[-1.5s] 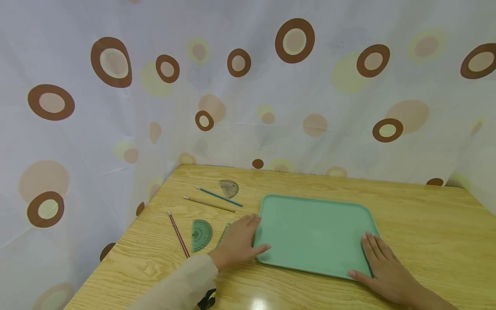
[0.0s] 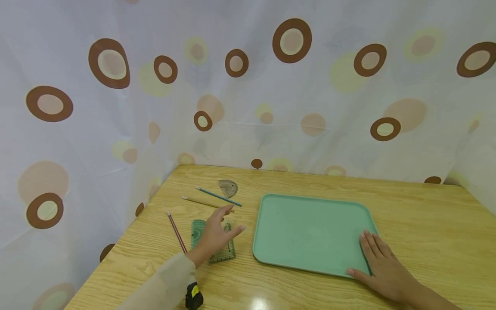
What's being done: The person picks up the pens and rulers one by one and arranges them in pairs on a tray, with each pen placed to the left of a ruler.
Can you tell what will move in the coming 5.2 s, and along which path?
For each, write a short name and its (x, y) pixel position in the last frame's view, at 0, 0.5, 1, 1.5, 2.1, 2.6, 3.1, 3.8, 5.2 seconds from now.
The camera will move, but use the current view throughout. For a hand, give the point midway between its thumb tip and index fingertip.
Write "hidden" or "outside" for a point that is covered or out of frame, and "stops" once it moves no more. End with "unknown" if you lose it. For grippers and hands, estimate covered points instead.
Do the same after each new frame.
left hand: (246, 212) (236, 210) (227, 210) (216, 209) (202, 208) (195, 210) (190, 215) (184, 219) (181, 227)

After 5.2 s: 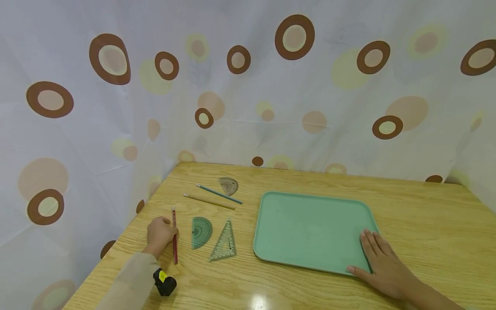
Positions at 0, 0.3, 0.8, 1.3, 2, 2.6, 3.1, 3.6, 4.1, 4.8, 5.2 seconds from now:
red pencil: (175, 236) (174, 235) (175, 232) (179, 229) (183, 226) (191, 221) (194, 218) (199, 217) (204, 215) (212, 216) hidden
left hand: (182, 224) (183, 224) (185, 221) (187, 219) (193, 217) (199, 212) (203, 208) (207, 205) (211, 203) (219, 204) unknown

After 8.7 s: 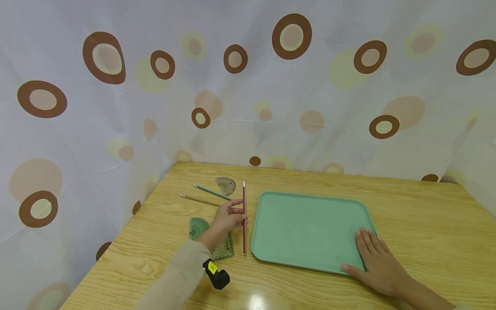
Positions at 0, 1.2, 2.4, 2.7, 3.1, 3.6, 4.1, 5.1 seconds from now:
red pencil: (244, 218) (262, 221) (269, 223) stops
left hand: (251, 206) (268, 208) (275, 212) (274, 213) (272, 214) (272, 213) (270, 214) (278, 213)

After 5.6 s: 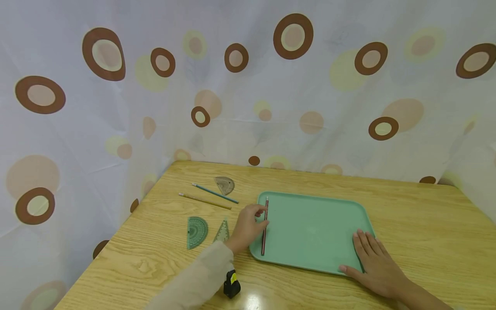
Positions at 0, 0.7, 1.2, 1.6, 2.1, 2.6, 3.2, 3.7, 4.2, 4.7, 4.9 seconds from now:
left hand: (273, 213) (263, 214) (256, 214) (252, 216) (247, 218) (241, 223) (237, 227) (236, 230) (236, 233) stops

